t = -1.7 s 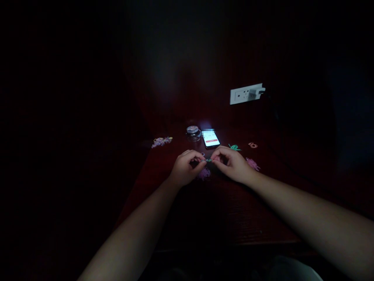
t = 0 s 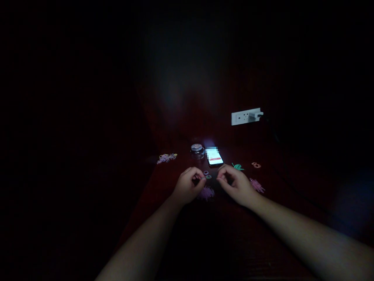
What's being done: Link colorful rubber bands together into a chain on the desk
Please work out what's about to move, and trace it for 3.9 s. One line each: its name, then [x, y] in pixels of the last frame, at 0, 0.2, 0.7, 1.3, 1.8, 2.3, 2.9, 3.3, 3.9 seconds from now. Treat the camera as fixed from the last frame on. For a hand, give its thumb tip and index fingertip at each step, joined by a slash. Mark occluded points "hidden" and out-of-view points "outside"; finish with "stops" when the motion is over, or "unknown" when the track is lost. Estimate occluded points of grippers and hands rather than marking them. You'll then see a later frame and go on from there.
gray-green elastic band: [209, 177] [211, 178] [211, 181] [207, 179] [180, 179] stops
left hand: [205, 179]/[203, 179] [207, 181]/[205, 180] [208, 186]/[204, 186] [204, 180]/[204, 180] [177, 177]/[178, 176] [173, 174]/[175, 174] [183, 180]/[182, 175] [170, 168]/[169, 167] [172, 164]/[170, 161]

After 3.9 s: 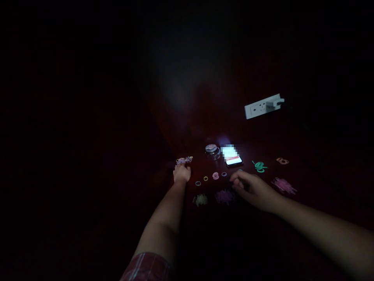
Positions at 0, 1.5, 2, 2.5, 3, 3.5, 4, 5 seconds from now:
left hand: [189, 167]/[187, 164] [240, 175]/[238, 172] [239, 178]/[238, 176] [236, 177]/[235, 173] [235, 177]/[231, 169] stops
right hand: [233, 186]/[233, 185] [245, 171]/[245, 177] [241, 177]/[246, 182] [242, 177]/[242, 180] [241, 178]/[240, 176] [241, 177]/[242, 178] stops

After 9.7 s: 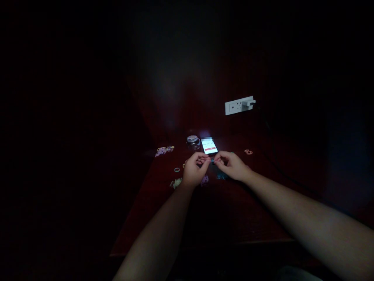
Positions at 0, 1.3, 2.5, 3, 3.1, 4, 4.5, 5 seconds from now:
left hand: [209, 161]/[208, 158] [213, 164]/[213, 162] [192, 154]/[196, 150] stops
right hand: [214, 163]/[216, 165] [228, 170]/[225, 171] [226, 168]/[222, 172] [222, 169]/[222, 171] [222, 169]/[221, 171] [209, 185]/[211, 185] [210, 183]/[212, 186] [212, 173]/[214, 176]

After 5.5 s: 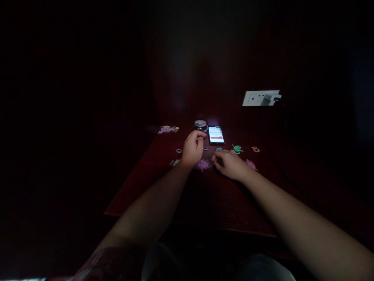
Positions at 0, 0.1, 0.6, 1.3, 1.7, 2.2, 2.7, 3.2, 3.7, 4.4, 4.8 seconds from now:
left hand: [201, 138]/[205, 137] [203, 142]/[207, 143] [205, 155]/[207, 160] [205, 155]/[209, 162] [210, 158]/[212, 163] [214, 160]/[216, 166] [219, 165]/[221, 169] [215, 156]/[218, 162] [167, 136]/[170, 136] [172, 135]/[168, 132] [171, 135]/[167, 134]
right hand: [216, 162]/[213, 161] [214, 162]/[212, 162] [213, 161]/[211, 160] [221, 152]/[216, 154] [220, 152]/[214, 152] [236, 137]/[232, 139] [228, 142]/[230, 149] [231, 144]/[231, 150] [223, 147]/[223, 152] [221, 150]/[221, 155] [220, 149]/[221, 155]

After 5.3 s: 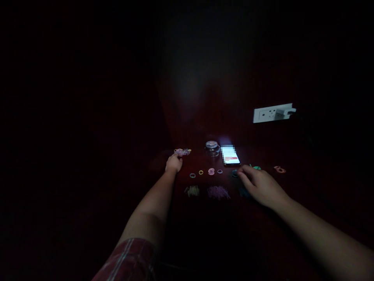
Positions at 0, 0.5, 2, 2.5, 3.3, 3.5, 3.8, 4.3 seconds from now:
lilac elastic band: hidden [198, 163] [228, 178] stops
left hand: [181, 159]/[181, 157] [182, 159]/[181, 157] [232, 176]/[233, 175] [227, 183]/[232, 176] [224, 179]/[226, 178] [224, 178]/[227, 178] [224, 179]/[227, 178] [228, 181]/[228, 179]
right hand: [239, 173]/[238, 177] [238, 174]/[237, 177] [234, 176]/[235, 184] [230, 180]/[238, 190] [231, 183]/[230, 180] stops

